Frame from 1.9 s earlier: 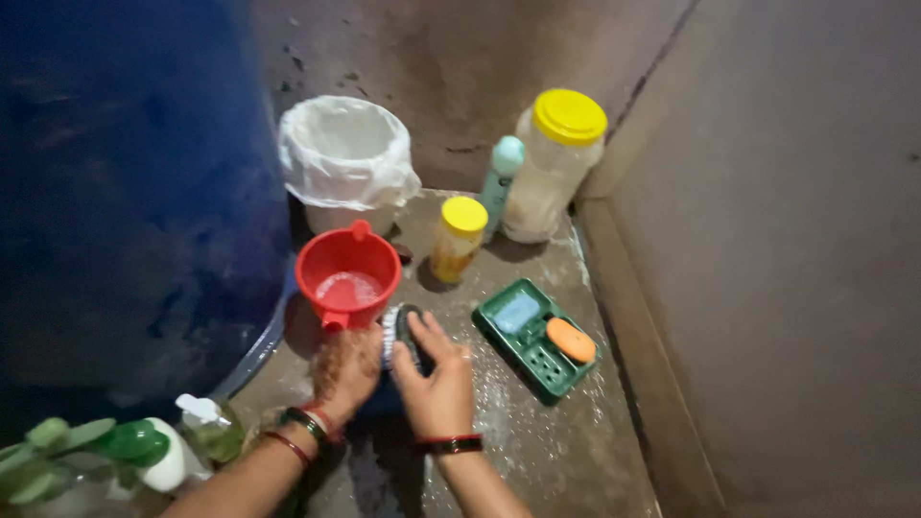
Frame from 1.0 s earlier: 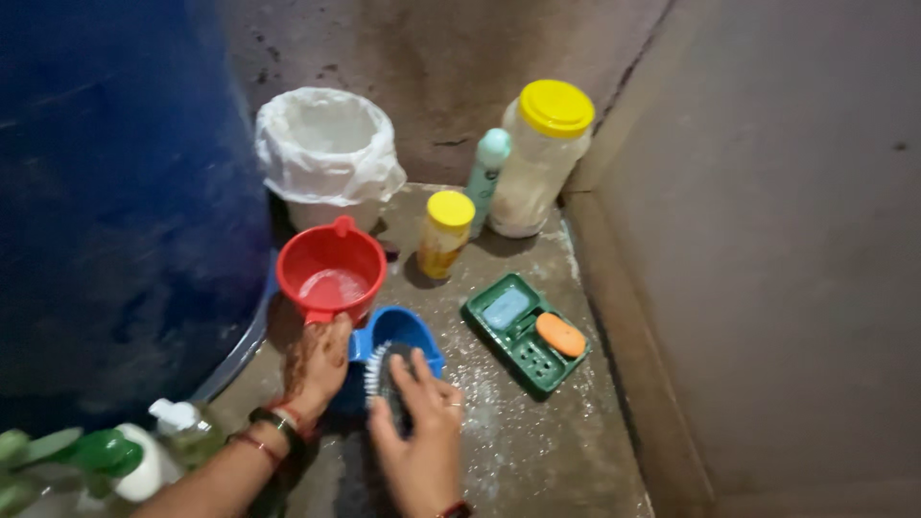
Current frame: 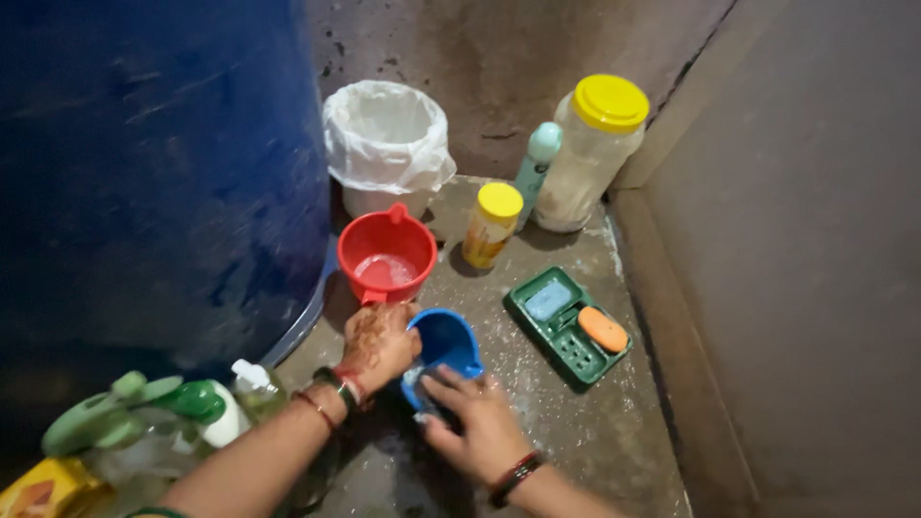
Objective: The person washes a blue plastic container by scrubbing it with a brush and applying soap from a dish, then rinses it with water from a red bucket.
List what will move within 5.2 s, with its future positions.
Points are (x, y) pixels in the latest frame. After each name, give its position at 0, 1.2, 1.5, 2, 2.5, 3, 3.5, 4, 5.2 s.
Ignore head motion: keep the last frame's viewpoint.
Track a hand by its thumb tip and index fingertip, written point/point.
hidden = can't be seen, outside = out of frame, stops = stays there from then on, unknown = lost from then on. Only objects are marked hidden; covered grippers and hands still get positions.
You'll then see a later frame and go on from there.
blue plastic mug: (436, 357) (396, 395) (400, 390) (447, 389) (461, 393) (466, 394) (473, 394) (469, 394) (456, 405)
dark scrub brush with white bristles: (436, 400) (434, 425) (463, 386) (414, 415) (442, 426) (447, 416) (473, 409) (478, 424) hidden
left hand: (421, 333)/(420, 318) (431, 359)/(415, 319) (419, 379)/(389, 329) (434, 362)/(446, 323) (478, 365)/(494, 342) (488, 368)/(501, 347) (489, 362)/(504, 343) (483, 366)/(500, 343) (481, 365)/(490, 341)
right hand: (429, 425)/(430, 382) (427, 457)/(427, 421) (445, 448)/(443, 388) (402, 447)/(417, 415) (454, 465)/(442, 431) (449, 453)/(439, 419) (444, 445)/(439, 419) (451, 464)/(442, 432) (471, 451)/(459, 436)

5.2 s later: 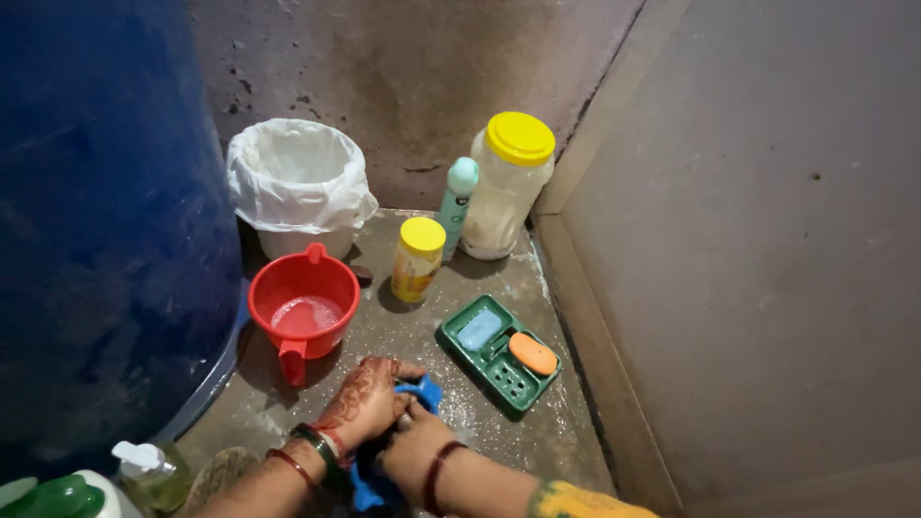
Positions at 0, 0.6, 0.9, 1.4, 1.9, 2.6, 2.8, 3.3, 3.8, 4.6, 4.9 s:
blue plastic mug: (381, 443) (397, 422) (377, 437) (350, 429) (354, 416) (385, 362) (379, 368) (379, 368) (405, 377) (337, 446) (298, 418)
dark scrub brush with white bristles: hidden hidden hidden (380, 438) outside stops
red plastic mug: (304, 302) (304, 302) (304, 302) (304, 302) (304, 302) (303, 299) (308, 292) (342, 268) (294, 317) stops
left hand: (411, 395)/(419, 369) (412, 380)/(412, 352) (422, 391)/(422, 366) (339, 363)/(339, 341) (332, 357)/(329, 350) (289, 310)/(282, 314) (286, 289)/(268, 265) (355, 278)/(351, 230) (273, 332)/(244, 338) (390, 467)/(409, 437) (341, 401)/(326, 410)
right hand: (407, 487)/(395, 472) (351, 434)/(349, 418) (374, 470)/(362, 436) (429, 401)/(416, 378) (386, 474)/(379, 440) (399, 412)/(395, 392) (421, 399)/(410, 379) (394, 315)/(382, 320) (425, 419)/(412, 414) (394, 483)/(371, 472) (359, 431)/(347, 408)

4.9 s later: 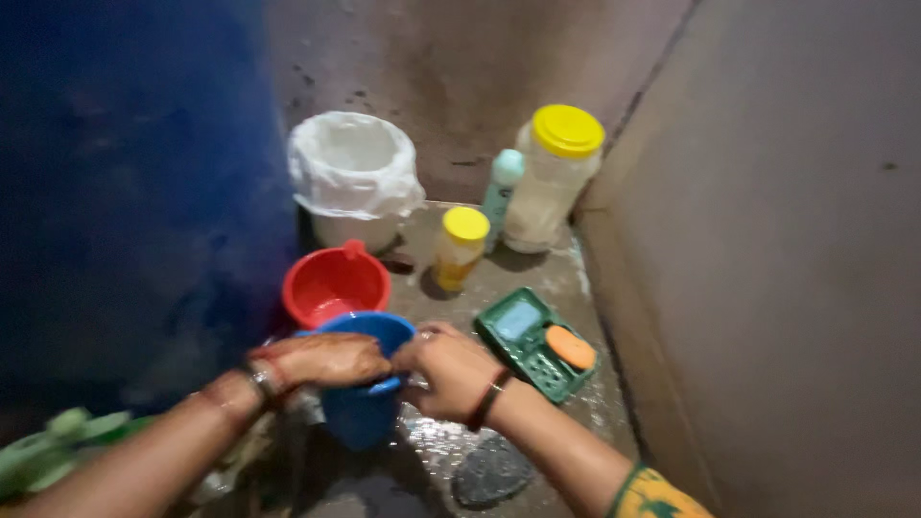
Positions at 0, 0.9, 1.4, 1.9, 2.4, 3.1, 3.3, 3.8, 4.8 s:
blue plastic mug: (360, 377) (368, 395) (384, 400) (399, 373) (400, 379) (386, 436) (396, 433) (402, 399) (405, 382)
dark scrub brush with white bristles: (492, 472) (492, 472) (492, 472) (492, 472) (492, 472) (492, 472) (492, 472) (492, 472) (489, 418)
left hand: (390, 373)/(375, 381) (386, 294)/(384, 327) (378, 348)/(379, 347) (358, 316)/(362, 338) (362, 328)/(365, 348) (410, 395)/(407, 378) (413, 367)/(396, 361) (397, 340)/(390, 357) (414, 373)/(399, 372)
right hand: (409, 398)/(399, 376) (410, 344)/(399, 337) (398, 300)/(398, 303) (426, 326)/(434, 332) (447, 303)/(451, 327) (429, 398)/(443, 391) (451, 372)/(438, 359) (446, 373)/(445, 356) (495, 384)/(517, 357)

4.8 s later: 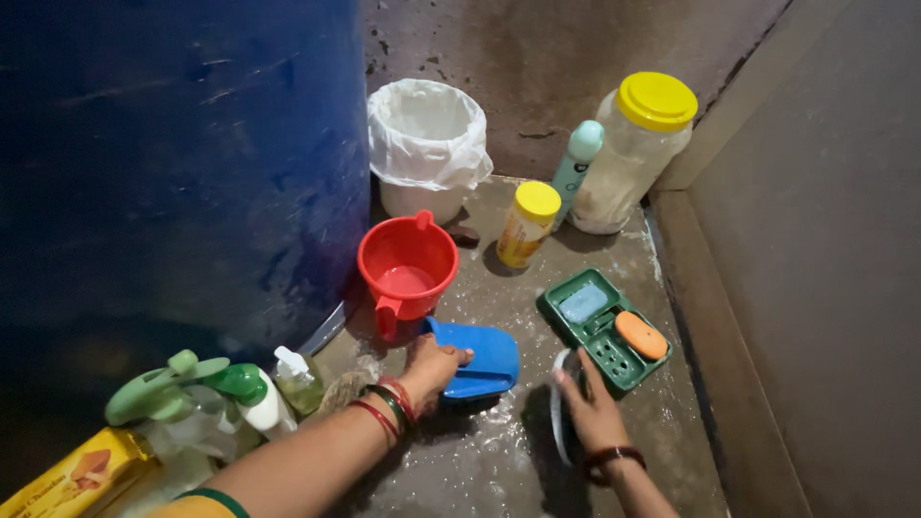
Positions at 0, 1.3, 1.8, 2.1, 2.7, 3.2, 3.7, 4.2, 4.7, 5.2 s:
blue plastic mug: (471, 361) (475, 357) (470, 356) (478, 364) (470, 358) (469, 358) (468, 356) (468, 383) (519, 400) (499, 357)
dark scrub brush with white bristles: (568, 407) (514, 328) (521, 350) (511, 324) (514, 340) (508, 351) (507, 355) (512, 352) (556, 358) (563, 350)
left hand: (473, 352)/(457, 350) (474, 348)/(453, 343) (470, 344)/(447, 335) (473, 354)/(450, 338) (470, 347)/(449, 339) (467, 348)/(453, 347) (468, 349)/(454, 341) (450, 413)/(448, 398) (523, 418)/(514, 402) (461, 343)/(475, 370)
right hand: (558, 370)/(580, 344) (509, 320)/(522, 290) (524, 344)/(526, 313) (520, 298)/(517, 283) (524, 328)/(525, 300) (510, 356)/(512, 323) (503, 357)/(504, 325) (507, 319)/(507, 323) (548, 323)/(539, 337) (572, 320)/(568, 301)

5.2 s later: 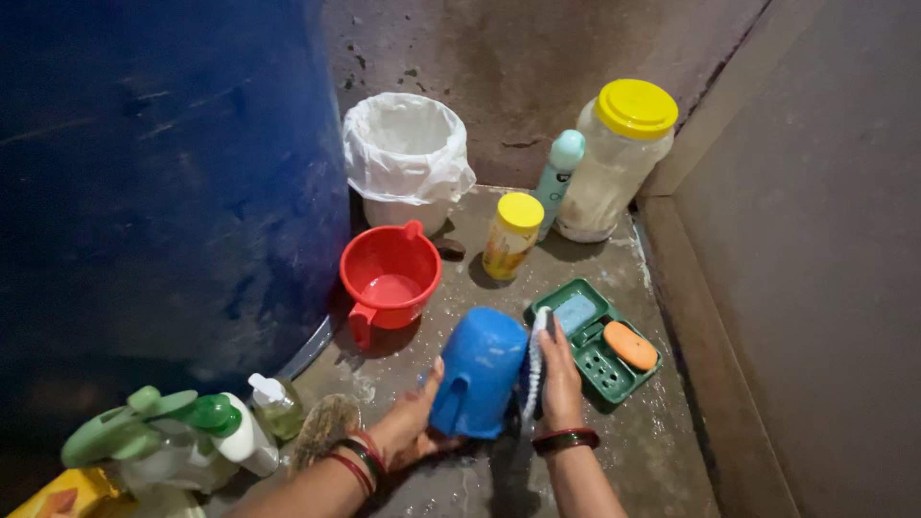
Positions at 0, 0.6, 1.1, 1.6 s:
blue plastic mug: (478, 374) (476, 393) (465, 387) (468, 386)
dark scrub brush with white bristles: (538, 366) (516, 390) (493, 364) (497, 386)
left hand: (437, 361)/(455, 388) (465, 438)/(468, 331) (463, 419)/(449, 336) (466, 409)/(456, 334)
right hand: (548, 334)/(546, 314) (518, 360)/(521, 348) (490, 353)/(500, 336) (492, 375)/(509, 351)

